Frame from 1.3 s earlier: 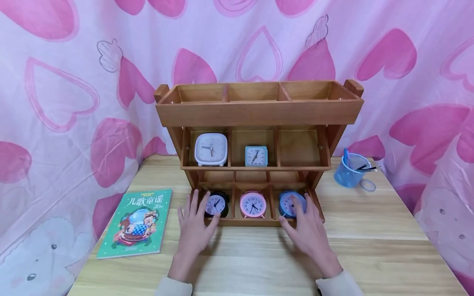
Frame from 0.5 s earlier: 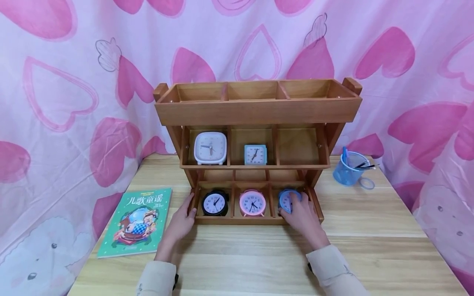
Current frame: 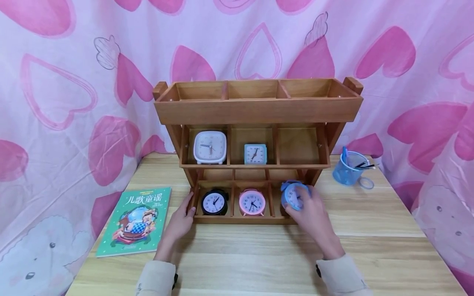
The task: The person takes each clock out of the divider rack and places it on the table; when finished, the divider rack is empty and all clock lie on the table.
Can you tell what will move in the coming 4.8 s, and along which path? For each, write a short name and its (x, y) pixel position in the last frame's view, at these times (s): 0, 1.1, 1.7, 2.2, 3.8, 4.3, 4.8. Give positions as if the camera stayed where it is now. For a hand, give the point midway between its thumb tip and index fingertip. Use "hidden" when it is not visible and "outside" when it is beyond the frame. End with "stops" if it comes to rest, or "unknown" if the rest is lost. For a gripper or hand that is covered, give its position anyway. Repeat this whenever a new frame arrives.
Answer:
round blue alarm clock: (295, 197) (336, 201) (339, 205) stops
round pink alarm clock: (252, 202) (252, 202) (251, 202) (250, 200) (369, 209) (372, 211) (372, 211)
right hand: (294, 198) (327, 195) (248, 203) (246, 201) (361, 193) (263, 191) (206, 201)

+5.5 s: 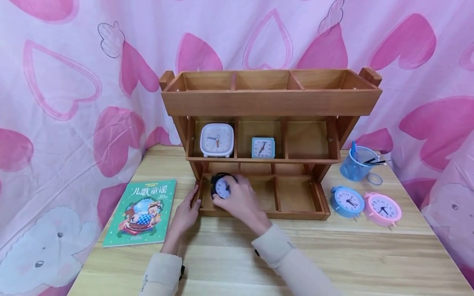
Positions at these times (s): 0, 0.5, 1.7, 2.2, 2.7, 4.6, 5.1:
round black alarm clock: (224, 187) (320, 214) hidden (357, 239) stops
small square teal clock: (263, 148) (263, 148) (263, 148) (263, 148) (262, 147) (388, 241) (388, 241)
right hand: (220, 190) (316, 215) (306, 177) (264, 143) (262, 144) unknown

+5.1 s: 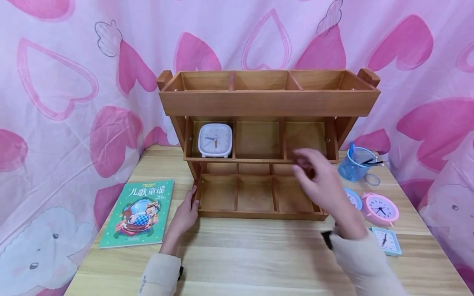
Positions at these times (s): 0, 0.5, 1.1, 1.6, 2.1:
white rounded square clock: (215, 141) (215, 140) (214, 141) (225, 148) hidden
right hand: (296, 161) (220, 132) (216, 133) (238, 142) unknown

